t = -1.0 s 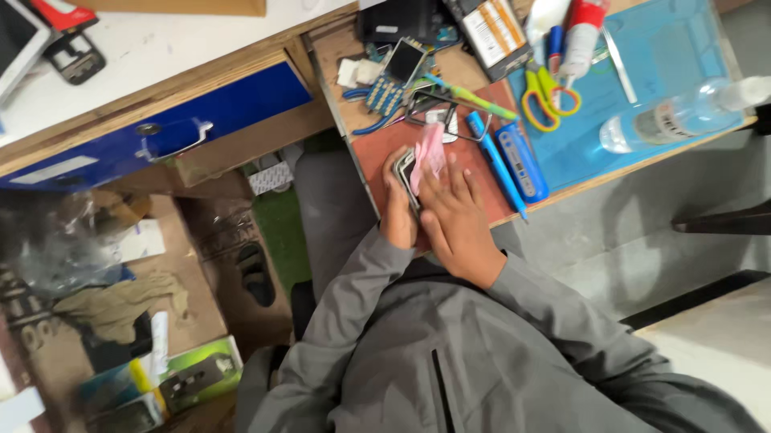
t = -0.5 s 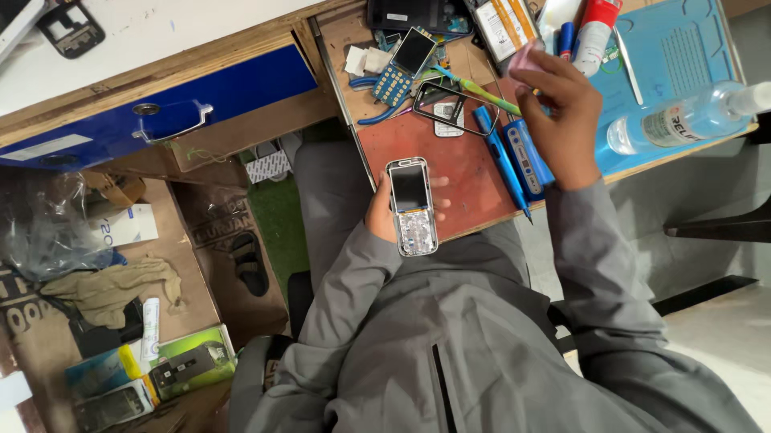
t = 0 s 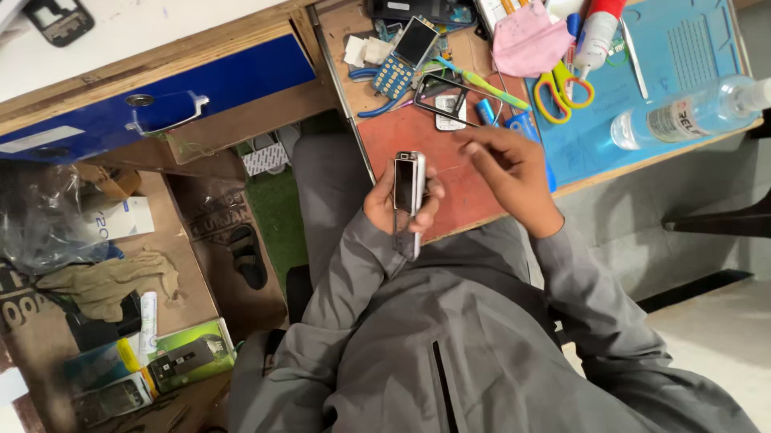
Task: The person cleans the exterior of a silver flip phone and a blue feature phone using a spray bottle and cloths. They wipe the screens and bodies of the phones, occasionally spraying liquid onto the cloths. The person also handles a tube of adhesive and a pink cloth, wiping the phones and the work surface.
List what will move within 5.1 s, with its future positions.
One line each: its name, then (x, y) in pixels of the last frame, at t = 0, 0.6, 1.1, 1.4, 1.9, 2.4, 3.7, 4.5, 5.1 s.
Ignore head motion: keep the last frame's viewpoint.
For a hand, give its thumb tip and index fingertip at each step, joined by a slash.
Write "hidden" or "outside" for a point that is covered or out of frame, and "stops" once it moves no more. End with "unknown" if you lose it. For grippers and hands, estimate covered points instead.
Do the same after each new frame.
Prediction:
silver phone body: (408, 202) (408, 205) (408, 207) (418, 203) (431, 207) (417, 192) (392, 176) (394, 162) (405, 162)
small metal blade: (454, 167) (449, 176) (438, 179) (444, 174) (456, 163) (466, 153) hidden (471, 142) (471, 142)
silver phone keypad: (451, 112) (451, 112) (451, 112) (451, 112) (451, 112) (451, 112) (451, 112) (428, 182) (428, 183)
black phone front frame: (455, 102) (455, 102) (455, 102) (455, 102) (455, 102) (455, 102) (455, 81) stops
left hand: (386, 159)/(429, 172) (400, 160)/(440, 159) (406, 162)/(447, 145) (410, 156)/(454, 139) (413, 151)/(458, 139) (387, 152)/(428, 147) (386, 186)/(368, 135) (375, 173)/(375, 128) (416, 189)/(376, 120)
right hand: (471, 148)/(459, 136) (465, 178)/(456, 171) (457, 182)/(452, 168) (461, 180)/(453, 165) (448, 198)/(437, 180) (475, 168)/(475, 152) (431, 127)/(469, 105) (426, 203)/(443, 171) (423, 206)/(445, 173)

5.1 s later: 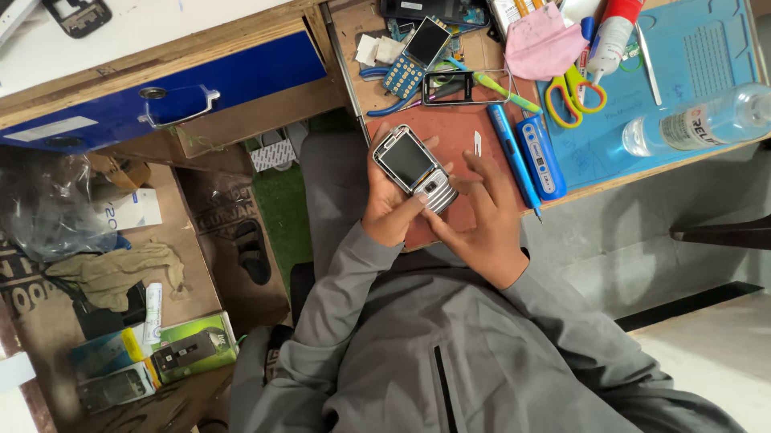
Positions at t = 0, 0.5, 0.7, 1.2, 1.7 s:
silver phone body: (413, 168) (445, 170) (456, 166) stops
silver phone keypad: (436, 190) (442, 203) (449, 199) stops
left hand: (424, 195)/(386, 125) (433, 195)/(425, 141) (436, 198)/(439, 165) stops
right hand: (430, 213)/(453, 181) (458, 202)/(452, 187) (464, 200)/(459, 189) stops

